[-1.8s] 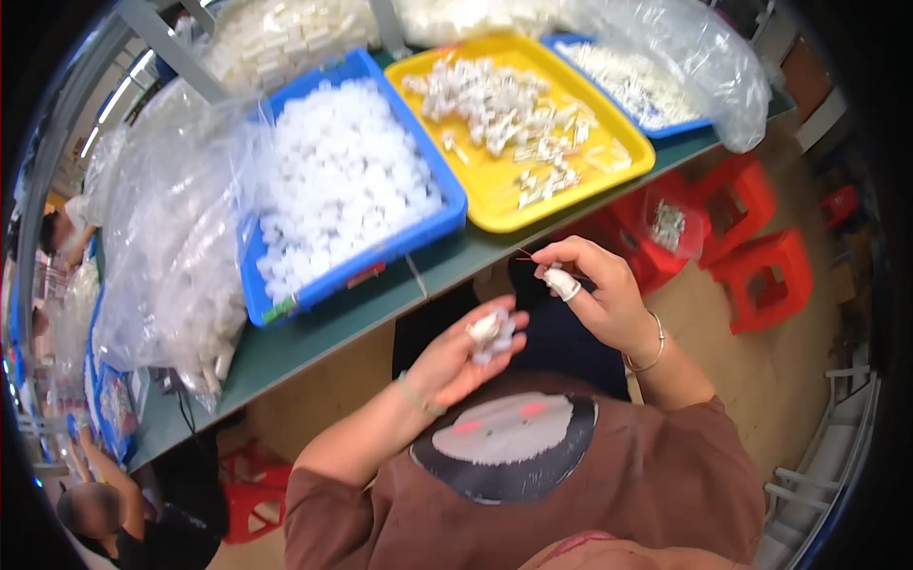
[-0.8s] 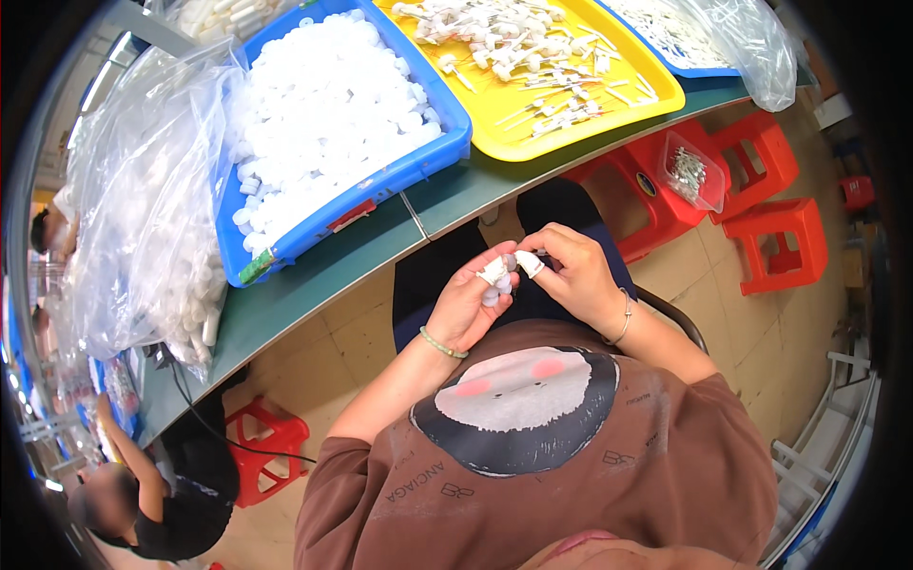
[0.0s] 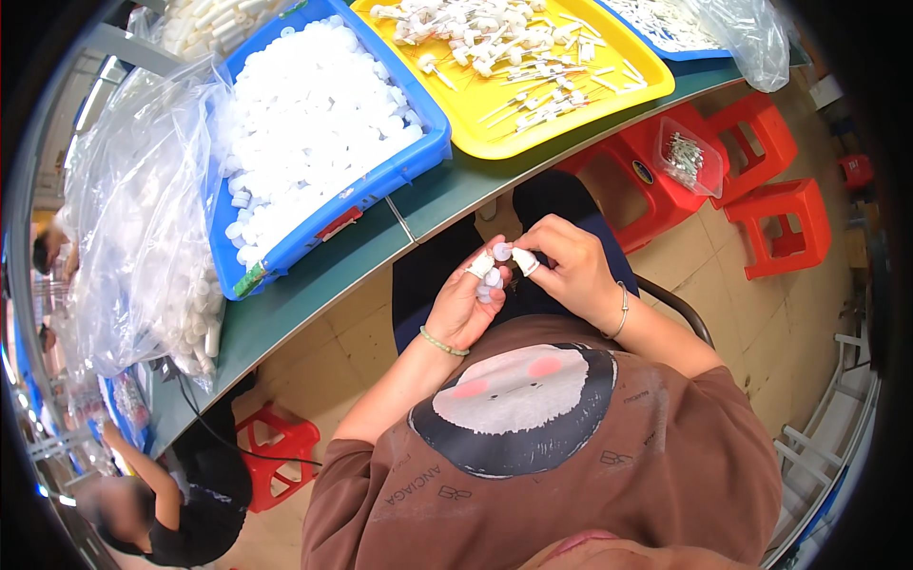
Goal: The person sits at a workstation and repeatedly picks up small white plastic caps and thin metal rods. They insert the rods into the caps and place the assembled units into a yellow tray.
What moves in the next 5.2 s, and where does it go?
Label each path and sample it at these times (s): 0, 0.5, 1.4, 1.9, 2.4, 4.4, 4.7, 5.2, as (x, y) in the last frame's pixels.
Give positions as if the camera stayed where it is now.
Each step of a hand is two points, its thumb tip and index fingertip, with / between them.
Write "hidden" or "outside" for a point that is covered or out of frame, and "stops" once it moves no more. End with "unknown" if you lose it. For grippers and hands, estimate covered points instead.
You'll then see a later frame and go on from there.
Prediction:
handful of white plastic caps: (489, 284) (487, 281) (481, 283) (484, 280) (475, 276) (465, 277) (471, 280) (488, 282)
round white plastic cap: (502, 251) (501, 251) (500, 251) (493, 248) (495, 250) (477, 245) (487, 247) hidden
left hand: (484, 256)/(498, 241) (488, 258)/(495, 240) (487, 257)/(495, 245) (489, 255)/(495, 242) (486, 256)/(491, 239) (471, 254)/(475, 231) (484, 257)/(486, 233) (472, 246)/(495, 246)
right hand: (524, 257)/(524, 249) (524, 264)/(526, 253) (524, 263)/(522, 255) (512, 268)/(514, 257) (509, 281)/(512, 249) (541, 250)/(528, 232) (526, 260)/(518, 232) (532, 43)/(521, 20)

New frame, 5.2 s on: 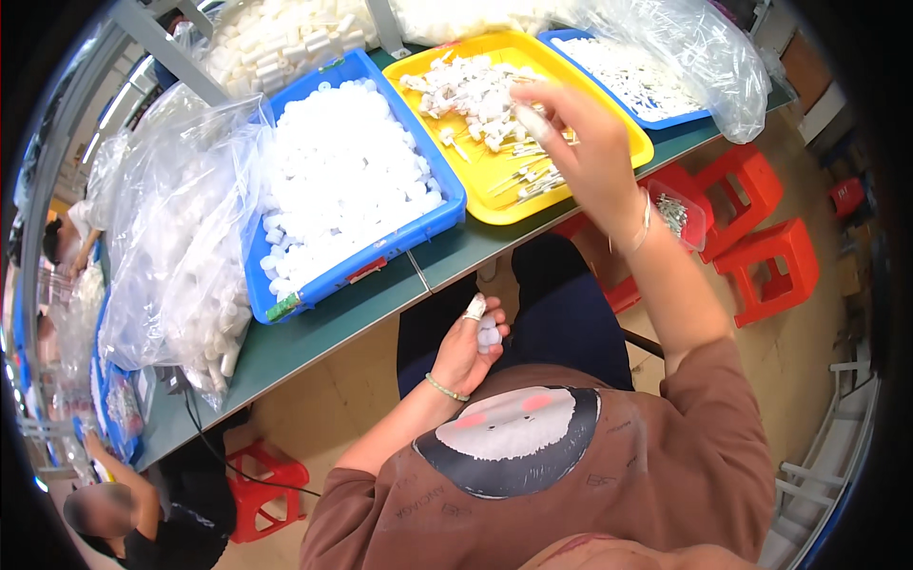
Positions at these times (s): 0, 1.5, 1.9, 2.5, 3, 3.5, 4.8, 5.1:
left hand: (475, 301)/(495, 302) (485, 313)/(508, 308) (489, 315)/(510, 308) (489, 309)/(509, 303) (473, 305)/(493, 294) (475, 308)/(484, 292) (495, 319)/(497, 301) (493, 320)/(496, 303)
right hand: (536, 126)/(528, 106) (576, 138)/(565, 135) (577, 128)/(587, 126) (618, 103)/(616, 95) (539, 324)/(543, 313) (539, 328)/(542, 321) (515, 319)/(514, 322) (514, 321)/(517, 315)

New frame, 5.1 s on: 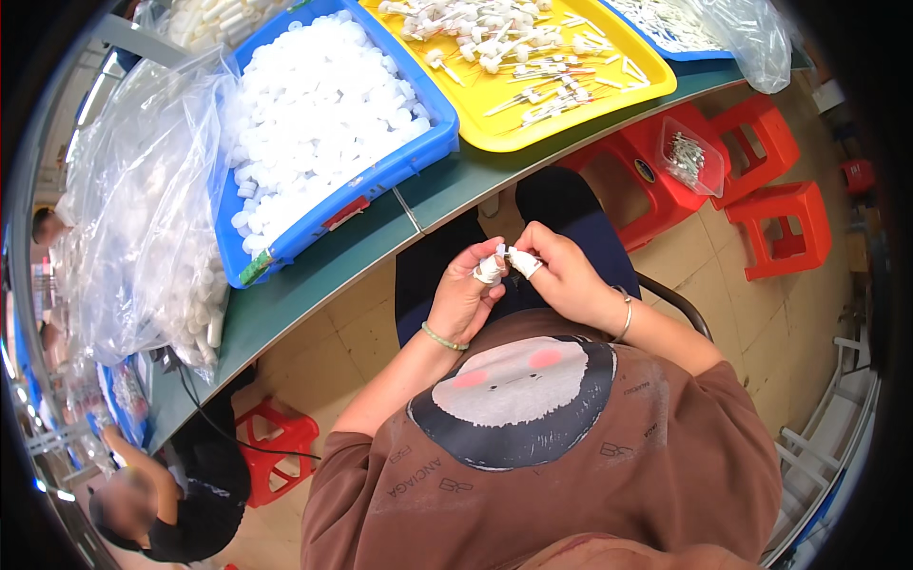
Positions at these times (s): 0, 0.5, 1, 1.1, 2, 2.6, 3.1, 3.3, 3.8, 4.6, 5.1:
handful of white plastic caps: (485, 278) (489, 276) (485, 276) (484, 274) (479, 275) (457, 275) (461, 273) (462, 272) (460, 265) (472, 281) (458, 289)
thin metal rod with white sleeve: (508, 252) (508, 252) (515, 253) (514, 251) (510, 242) (484, 238) (492, 240) (494, 242) (497, 243) hidden hidden
round white plastic cap: (501, 249) (505, 250) (494, 247) (493, 247) (483, 239) (458, 239) (465, 239) (468, 240) (477, 242) hidden hidden
left hand: (496, 261)/(498, 242) (502, 259)/(505, 244) (483, 252)/(490, 238) (481, 251)/(489, 237) (473, 249)/(479, 230) (444, 249)/(451, 228) (458, 250)/(460, 230) (463, 252)/(462, 230) (475, 257)/(471, 233) (461, 244)/(475, 221) (477, 281)/(484, 275)
right hand: (519, 262)/(523, 255) (514, 262)/(519, 257) (632, 67)/(623, 61) (625, 66)/(618, 59) (607, 139)/(602, 125) (533, 254)/(523, 238) (531, 248)/(516, 230) (529, 254)/(513, 239) (529, 245)/(514, 233) (557, 113)/(556, 88) (616, 137)/(610, 115)

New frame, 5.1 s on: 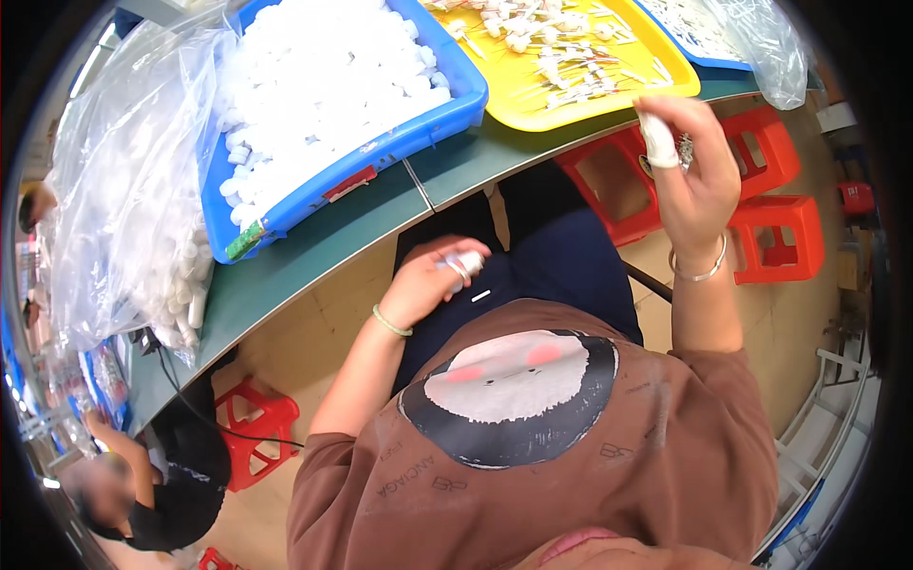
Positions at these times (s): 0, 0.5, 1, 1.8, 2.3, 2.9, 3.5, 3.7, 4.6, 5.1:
handful of white plastic caps: (456, 271) hidden hidden hidden (470, 269) (492, 254) (501, 272) (489, 263) (481, 259) (477, 259)
short white sleeve tube: (481, 295) hidden hidden hidden (492, 245) (505, 232) hidden hidden hidden hidden
thin metal rod with white sleeve: hidden hidden hidden hidden hidden (550, 239) (526, 222) (534, 213) (525, 225) (518, 232)
round white plastic cap: hidden hidden hidden hidden hidden hidden (519, 240) (509, 229) (495, 225) (491, 225)
left hand: (477, 263)/(484, 258) (476, 293)/(474, 293) (472, 296)/(472, 295) (470, 299)/(471, 293) (471, 239)/(488, 232) (483, 223)/(500, 211) (499, 235)/(518, 224) (490, 230)/(501, 215) (475, 225)/(491, 211) (474, 225)/(486, 212)
right hand: (645, 130)/(643, 107) (636, 147)/(635, 126) (591, 85)/(587, 68) (558, 72)/(550, 64) (584, 22)/outside (548, 262)/(553, 248) (529, 249)/(543, 235) (544, 242)/(548, 224) (546, 247)/(544, 225) (544, 253)/(541, 234)

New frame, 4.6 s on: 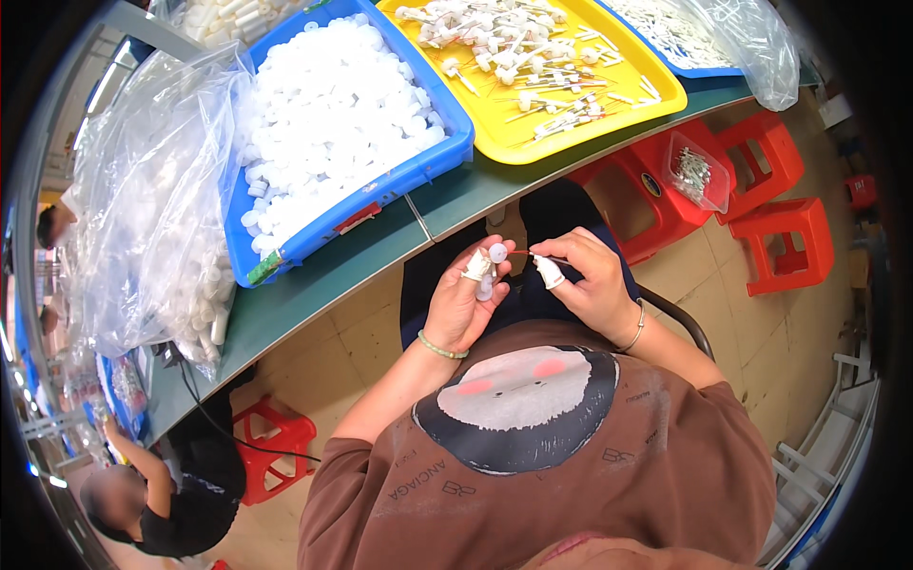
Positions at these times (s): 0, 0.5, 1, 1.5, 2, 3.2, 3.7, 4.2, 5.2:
thin metal rod with white sleeve: (524, 252) (518, 259) (518, 256) (511, 256) (499, 255) (507, 257) (514, 243) (514, 249) (510, 254)
right hand: (546, 272)/(541, 251) (543, 278)/(538, 260) (544, 274)/(538, 257) (528, 258)/(525, 249) (505, 263)/(513, 254) (511, 279)/(510, 267) (553, 252)/(541, 236) (547, 260)/(539, 241) (531, 271)/(526, 246)

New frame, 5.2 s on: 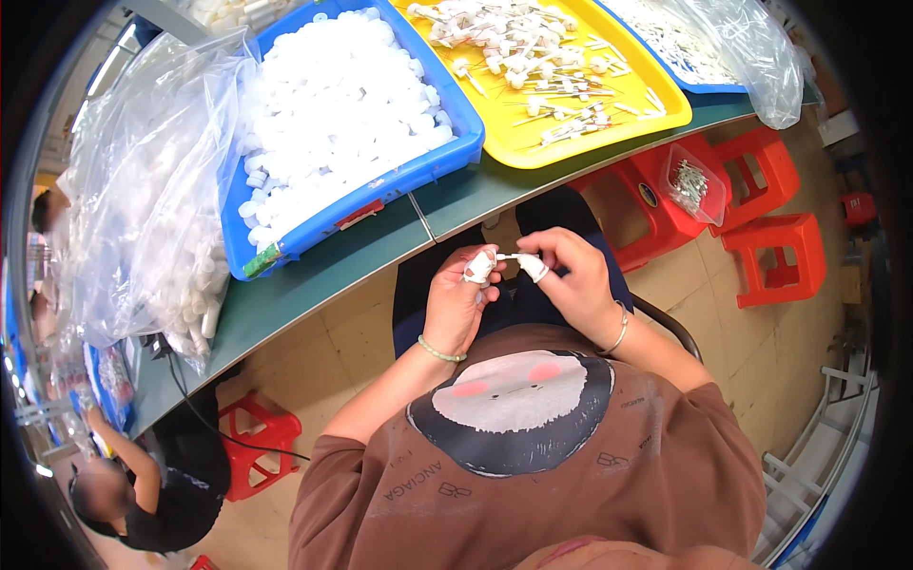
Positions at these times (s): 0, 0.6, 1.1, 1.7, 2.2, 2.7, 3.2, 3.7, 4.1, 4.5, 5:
bunch of sleeved metal rods: (573, 124) (573, 124) (573, 124) (573, 124) (573, 124) (558, 128) (556, 134) (546, 137) (571, 120) stops
thin metal rod with white sleeve: hidden hidden hidden hidden hidden hidden hidden hidden (521, 98) (518, 58) (509, 245)
right hand: (529, 274)/(525, 250) (584, 65)/(570, 36) (557, 109)/(551, 99) (590, 78)/(575, 73) (613, 75)/(586, 73) (550, 150)/(565, 112) (549, 154)/(565, 132) (551, 126)/(545, 124) (535, 94)/(529, 94) (529, 47)/(515, 53) (535, 263)/(521, 244)

